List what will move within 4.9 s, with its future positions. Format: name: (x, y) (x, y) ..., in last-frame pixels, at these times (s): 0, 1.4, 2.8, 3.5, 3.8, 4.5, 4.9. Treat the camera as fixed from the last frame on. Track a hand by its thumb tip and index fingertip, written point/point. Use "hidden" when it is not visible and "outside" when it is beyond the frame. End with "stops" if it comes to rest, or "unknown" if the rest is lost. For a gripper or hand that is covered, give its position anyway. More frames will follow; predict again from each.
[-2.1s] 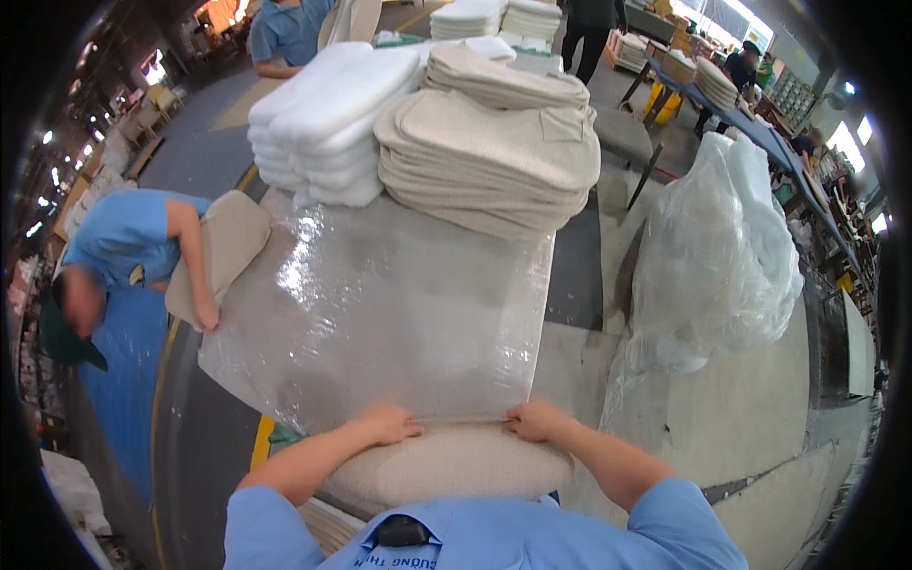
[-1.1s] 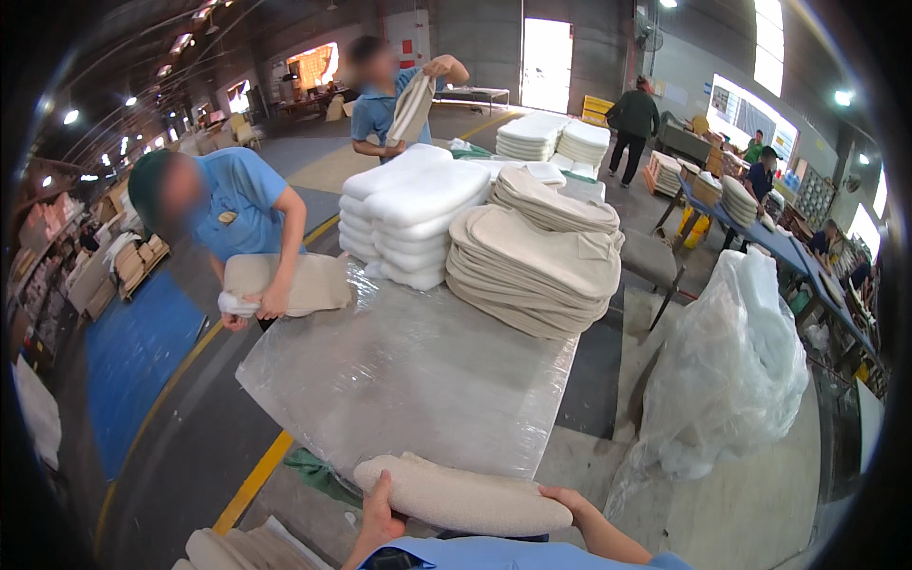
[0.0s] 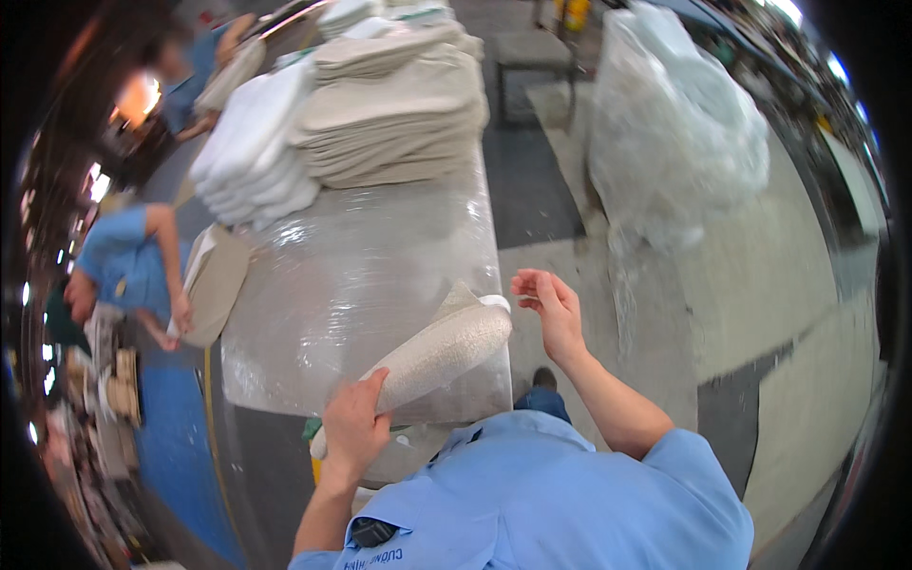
padded chair backrest in beige fabric cover: (435, 356) (465, 360) (485, 391) (513, 409) (512, 411) (497, 405) (491, 412)
left hand: (385, 408)/(383, 371) (494, 358)/(511, 326) (552, 372)/(540, 367) (543, 396)/(540, 387) (538, 387)/(536, 389) (539, 391)/(543, 390) (550, 403)/(549, 400)
right hand: (541, 273)/(518, 275) (509, 350)/(508, 350) (541, 376)/(529, 377) (557, 388)/(541, 381) (549, 391)/(536, 386) (542, 383)/(532, 378) (540, 395)/(531, 389)

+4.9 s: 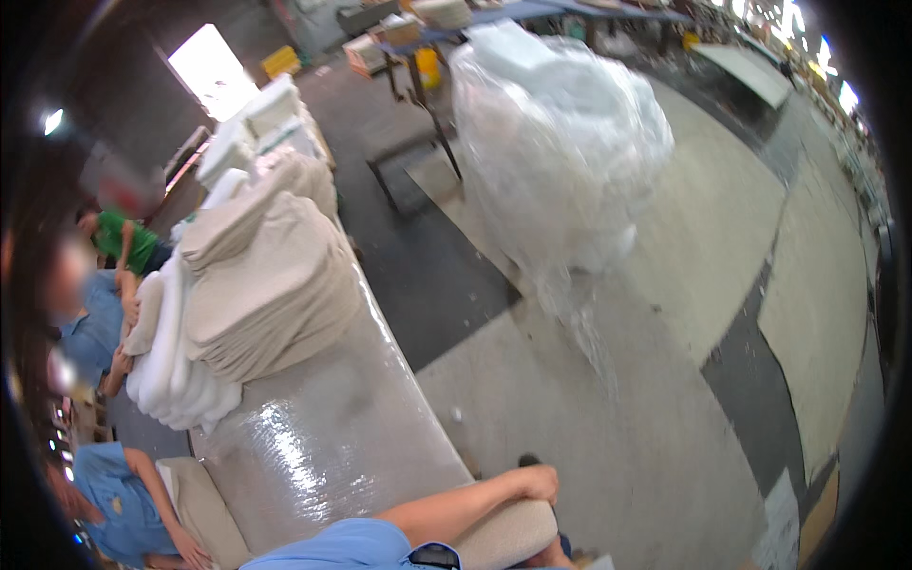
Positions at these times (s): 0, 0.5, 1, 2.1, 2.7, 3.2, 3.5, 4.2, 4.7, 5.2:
padded chair backrest in beige fabric cover: (496, 539) (482, 552) (486, 550) (488, 545) (486, 546) (489, 546) (486, 547) (471, 551) (468, 551) (404, 550)
left hand: (550, 506)/(550, 500) (547, 503)/(542, 505) (541, 490)/(534, 494) (505, 491)/(495, 490) (500, 482)/(494, 481) (452, 501)/(447, 507) (447, 497)/(442, 506) (416, 531)/(415, 541) (383, 523)/(387, 526) outside/(402, 558)
right hand: (537, 502)/(526, 501) (531, 508)/(522, 507) (532, 494)/(524, 495) (536, 493)/(522, 496) (539, 471)/(527, 476) (478, 485)/(492, 479) (470, 477)/(484, 477) (470, 487)/(489, 479) (472, 488)/(483, 475) outside/(404, 553)

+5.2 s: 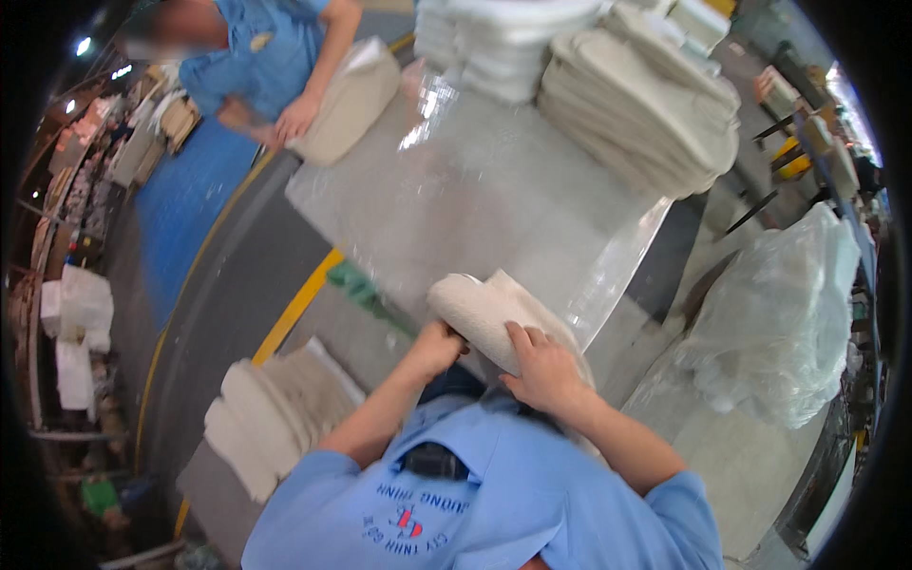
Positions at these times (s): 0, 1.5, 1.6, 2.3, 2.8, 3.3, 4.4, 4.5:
padded chair backrest in beige fabric cover: (506, 325) (506, 373) (505, 377) (501, 369) (494, 379) stops
left hand: (466, 342)/(472, 322) (529, 321)/(511, 318) (528, 320)/(510, 318) (434, 279)/(425, 267) (428, 297)/(409, 314) (453, 280)/(442, 301) (441, 312)/(414, 326) (447, 307)/(424, 326)
right hand: (506, 376)/(516, 329) (575, 375)/(580, 379) (577, 373)/(581, 377) (611, 416)/(592, 429) (578, 411)/(565, 435) (590, 378)/(580, 394) (583, 392)/(577, 422) (583, 393)/(581, 423)

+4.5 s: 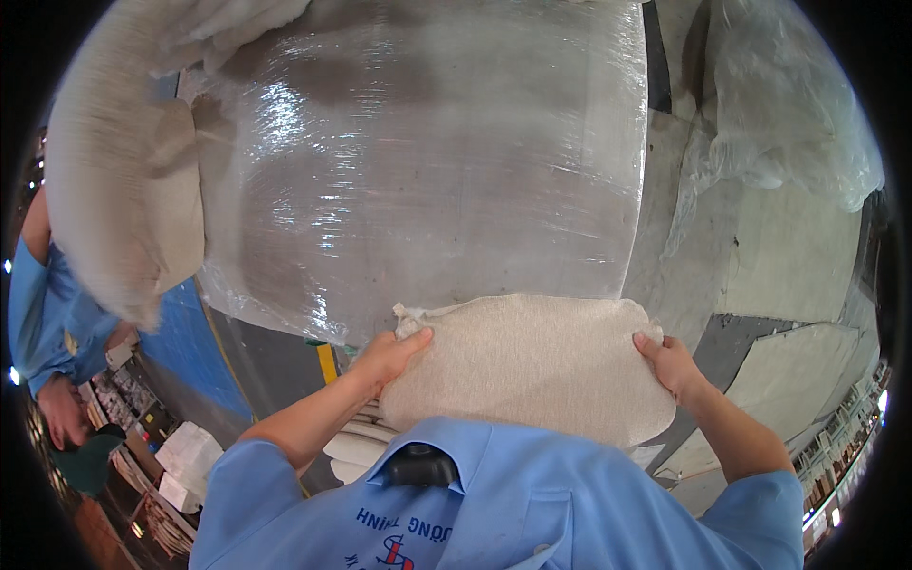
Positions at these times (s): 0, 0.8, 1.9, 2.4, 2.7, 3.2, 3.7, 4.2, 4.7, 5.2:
padded chair backrest in beige fabric cover: (524, 366) (565, 319) (532, 255) (547, 278) (538, 282) (527, 287) (519, 285) (504, 285) (486, 279) (442, 265)
left hand: (429, 331)/(423, 348) (417, 194)/(393, 151) (364, 85)/(445, 55) (410, 128)/(477, 111) (500, 160)/(487, 154) (456, 153)/(441, 174) (448, 141)/(439, 171) (444, 133)/(463, 136) (395, 135)/(402, 142) (377, 157)/(377, 159)
right hand: (636, 332)/(644, 346) (685, 378)/(689, 348) (500, 19)/(487, 56) (508, 64)/(482, 75) (502, 77)/(473, 86) (503, 85)/(463, 97) (475, 89)/(454, 95) (420, 90)/(440, 97) (391, 78)/(397, 104) (394, 102)/(390, 114)

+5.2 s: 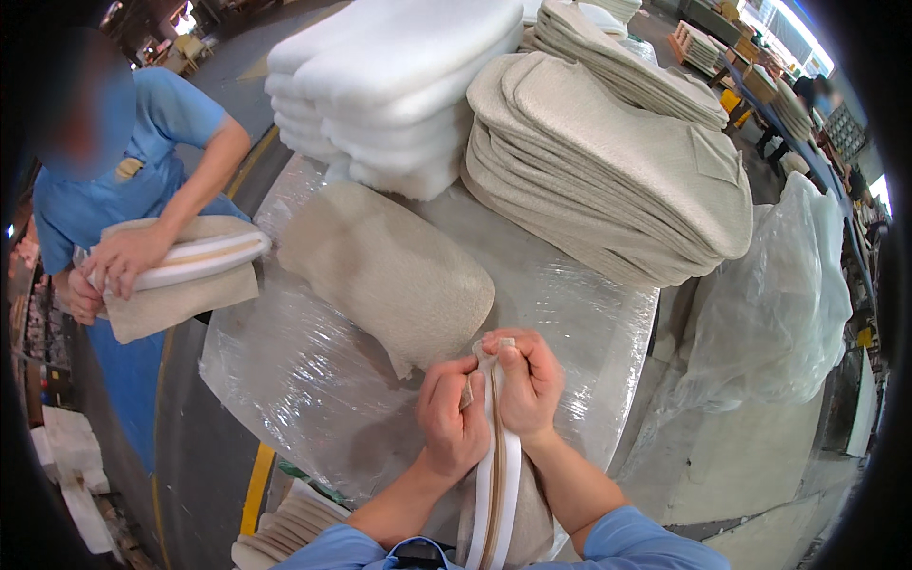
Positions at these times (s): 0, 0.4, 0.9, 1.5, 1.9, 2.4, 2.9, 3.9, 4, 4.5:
padded chair backrest in beige fabric cover: (499, 463) (486, 452) (492, 450) (507, 433) (514, 413) (537, 425) (543, 422) (562, 442) (560, 444) (571, 416)
left hand: (477, 377)/(475, 378) (476, 401)/(468, 404) (480, 381)/(480, 353) (485, 377)/(500, 364) (502, 396)/(510, 390) (513, 393)/(529, 384) (540, 279)/(552, 246) (532, 363)/(549, 331) (546, 378)/(549, 343) (565, 384)/(565, 369)
right hand: (503, 344)/(495, 350) (499, 374)/(498, 378) (490, 356)/(481, 333) (513, 361)/(512, 359) (520, 394)/(519, 384) (576, 254)/(519, 278) (610, 299)/(567, 240) (575, 372)/(567, 334) (571, 366)/(566, 339) (570, 375)/(573, 368)

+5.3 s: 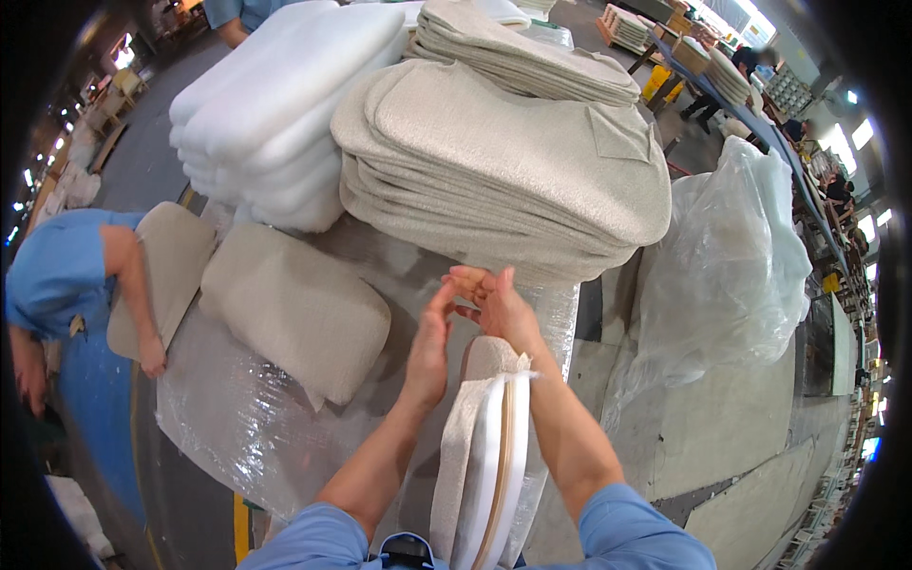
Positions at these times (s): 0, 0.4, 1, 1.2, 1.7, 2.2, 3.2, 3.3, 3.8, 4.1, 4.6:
padded chair backrest in beige fabric cover: (484, 456) (482, 449) (473, 449) (470, 446) (480, 447) (486, 446) (513, 462) (524, 476) outside outside outside
left hand: (426, 316)/(452, 290) (489, 278)/(488, 250) (497, 262)/(488, 234) (474, 251)/(483, 236) (479, 256)/(482, 231) (486, 382)/(467, 339) (547, 454)/(546, 427) (527, 463)/(496, 416) outside outside outside
right hand: (516, 265)/(458, 269) (545, 325)/(509, 266) (533, 300)/(498, 249) (526, 287)/(493, 240) (551, 307)/(504, 242) (493, 355)/(491, 335) (572, 389)/(557, 388) (643, 405)/(629, 416) (594, 511)/(572, 473) (558, 510)/(516, 523) (558, 568)/(522, 554)

